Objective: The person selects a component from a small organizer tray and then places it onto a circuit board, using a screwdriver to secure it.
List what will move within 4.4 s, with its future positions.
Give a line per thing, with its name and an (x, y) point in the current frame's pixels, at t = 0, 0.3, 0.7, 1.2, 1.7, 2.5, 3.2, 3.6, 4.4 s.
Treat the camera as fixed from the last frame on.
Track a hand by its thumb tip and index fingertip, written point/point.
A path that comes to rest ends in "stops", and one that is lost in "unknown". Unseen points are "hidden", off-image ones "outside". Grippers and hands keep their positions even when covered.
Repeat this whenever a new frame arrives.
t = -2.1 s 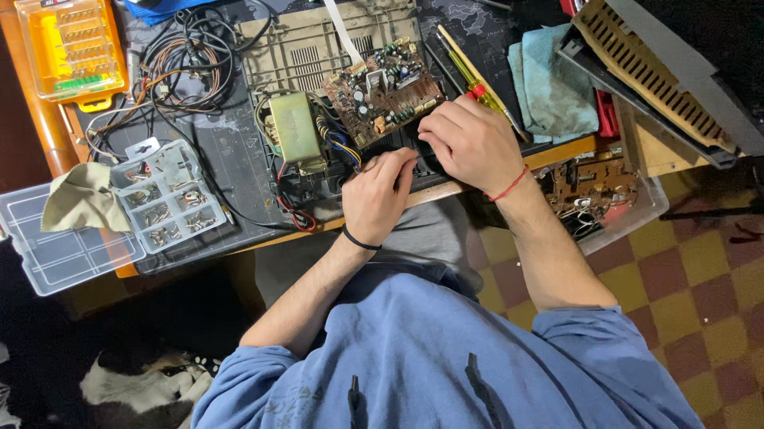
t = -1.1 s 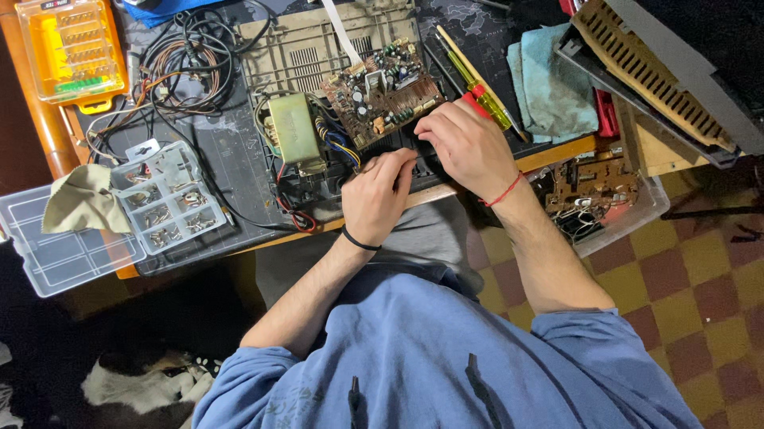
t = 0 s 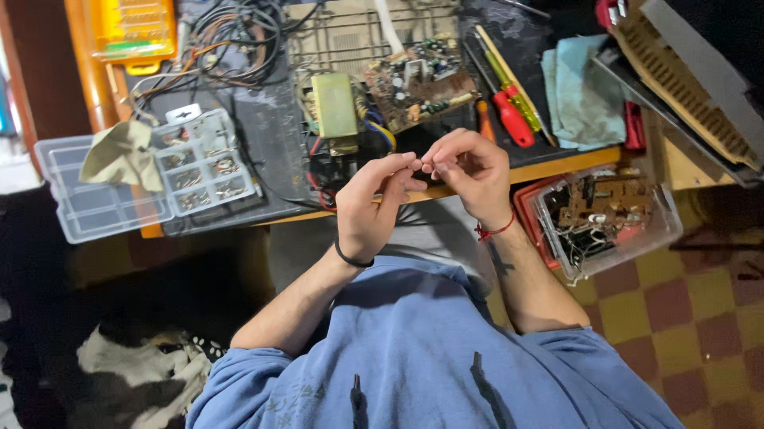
brown circuit board: (419, 86) (419, 86) (419, 86) (419, 86) (419, 86) (419, 86) (419, 86) (427, 80) (428, 99)
small metal screw: (421, 164) (352, 177) (325, 168) (293, 156) (263, 145) stops
left hand: (405, 173)/(414, 156) (337, 185)/(327, 170) (210, 185)/(209, 178) (251, 152)/(251, 160) (239, 137)/(242, 141) (399, 167)/(401, 170) (419, 127)/(412, 33) (421, 139)/(418, 28) (416, 139)/(433, 46)
right hand: (432, 161)/(433, 159) (354, 178)/(358, 157) (293, 190)/(289, 187) (286, 196)/(285, 193) (296, 191)/(292, 190) (403, 172)/(408, 169) (507, 95)/(501, 101) (489, 103)/(490, 107) (476, 139)/(476, 137)

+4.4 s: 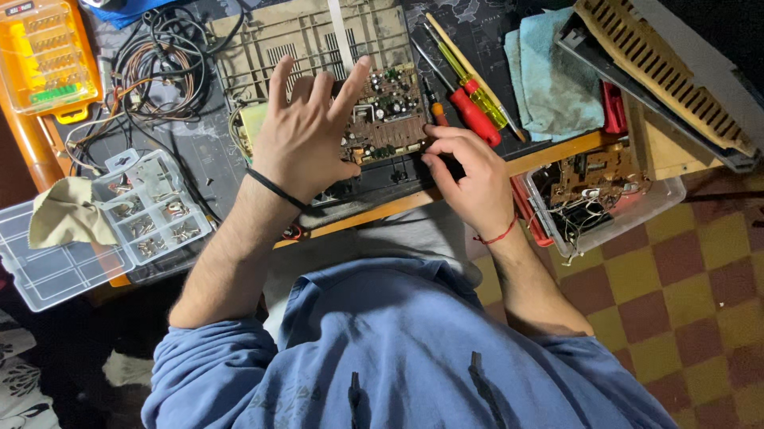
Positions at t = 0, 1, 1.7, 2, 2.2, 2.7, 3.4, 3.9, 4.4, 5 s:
left hand: (366, 159)/(365, 58) (361, 166)/(360, 58) (364, 184)/(363, 64) (401, 179)/(406, 144) (401, 170)/(407, 142) (377, 172)/(360, 99) (361, 168)/(344, 84) (360, 170)/(345, 90) stops
right hand: (427, 155)/(428, 153) (426, 152)/(428, 151) (426, 154)/(428, 151) (429, 145)/(431, 142) (432, 129)/(431, 127) (416, 119)/(433, 134) (417, 124)/(416, 133) (414, 121)/(417, 133) (417, 126)/(417, 134) (421, 122)/(416, 136)

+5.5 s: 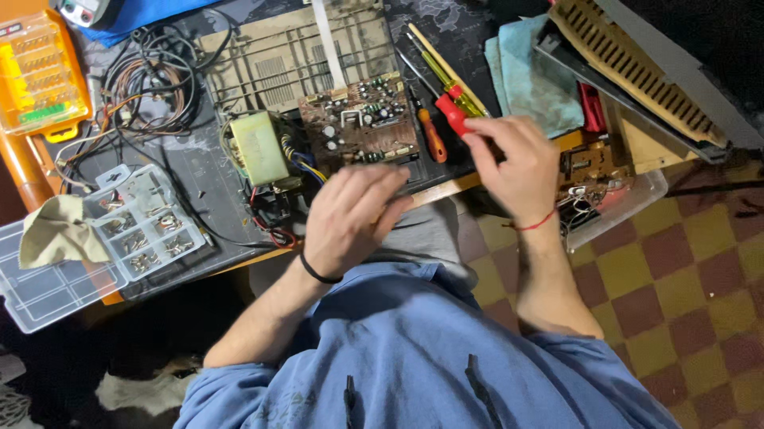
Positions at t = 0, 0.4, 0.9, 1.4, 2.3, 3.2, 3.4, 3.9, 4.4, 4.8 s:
small orange-handled screwdriver: (430, 129) (430, 129) (444, 119) (429, 116) (414, 124) (405, 127) (405, 128) (404, 133) stops
left hand: (414, 203)/(412, 173) (406, 201)/(413, 191) (390, 188)/(402, 182) (377, 179)/(392, 164) (381, 179)/(392, 157) stops
right hand: (466, 134)/(460, 126) (432, 151)/(441, 135) (461, 124)/(462, 107) (430, 120)/(430, 89) (401, 131)/(401, 101) (396, 138)/(388, 113) (397, 138)/(387, 116) (395, 145)/(395, 131) (404, 141)/(391, 136) (399, 139)/(389, 134)

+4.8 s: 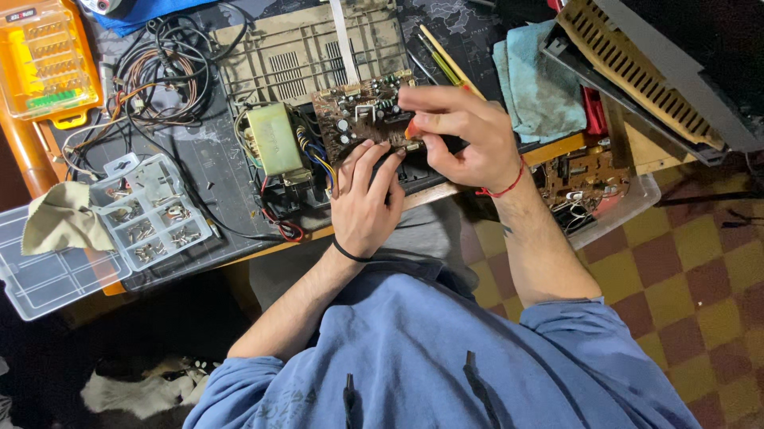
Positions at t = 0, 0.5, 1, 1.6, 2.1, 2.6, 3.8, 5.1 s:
small orange-handled screwdriver: (414, 129) (419, 127) (431, 122) (457, 126) (445, 140) (441, 138) (422, 134) (445, 122)
left hand: (392, 173)/(404, 150) (392, 172)/(404, 152) (392, 173)/(404, 151) (392, 173)/(403, 152) (394, 173)/(405, 153) (394, 174)/(405, 154) (394, 175)/(405, 155) (406, 138)/(404, 148)
right hand: (417, 131)/(408, 126) (410, 137)/(415, 122) (423, 130)/(436, 107) (469, 136)/(494, 126) (451, 145)/(473, 127) (444, 142)/(461, 124) (421, 131)/(407, 120) (443, 160)/(449, 155)

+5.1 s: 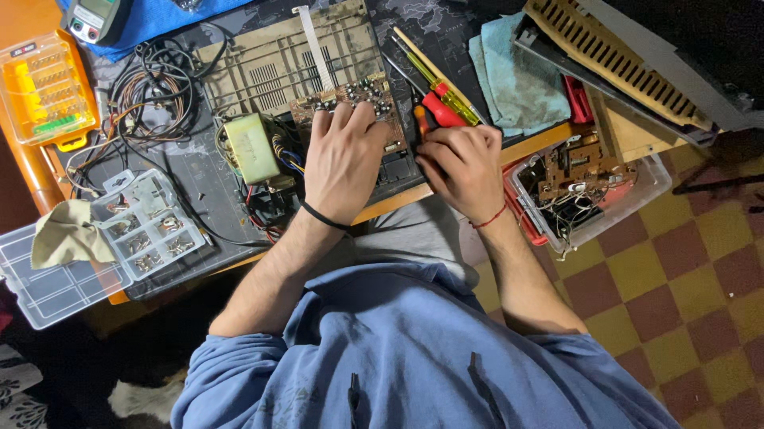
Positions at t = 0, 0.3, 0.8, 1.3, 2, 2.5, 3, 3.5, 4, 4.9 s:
left hand: (377, 136)/(376, 146) (379, 135)/(373, 144) (373, 136)/(379, 145) (395, 136)/(379, 136) (388, 143)/(386, 149) (280, 188)/(279, 185) (157, 200)/(154, 194) (178, 189)/(178, 198) (158, 188)/(162, 197) (190, 188)/(193, 197)
right hand: (417, 155)/(422, 150) (421, 156)/(425, 152) (415, 161)/(413, 155) (418, 153)/(414, 142) (394, 153)/(397, 148) (288, 185)/(287, 185) (222, 256)/(209, 242) (225, 252)/(213, 250) (233, 252)/(222, 248) (223, 252)/(220, 248)

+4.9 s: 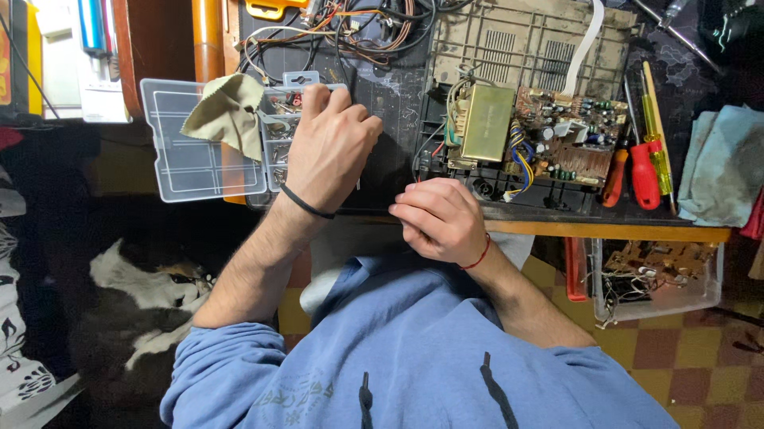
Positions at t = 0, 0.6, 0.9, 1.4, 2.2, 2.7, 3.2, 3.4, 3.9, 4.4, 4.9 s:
left hand: (374, 130)/(368, 138) (317, 137)/(311, 128) (306, 160)/(299, 161) (329, 188)/(325, 169) (328, 195)/(319, 170) (309, 192)/(293, 174) (327, 162)/(317, 173) (325, 165)/(319, 174) (332, 168)/(325, 175) stops
right hand: (400, 217)/(393, 210) (398, 213)/(388, 205) (372, 213)/(361, 200) (353, 211)/(341, 187) (354, 212)/(342, 189) (355, 211)/(343, 189) (358, 212)/(349, 192) stops

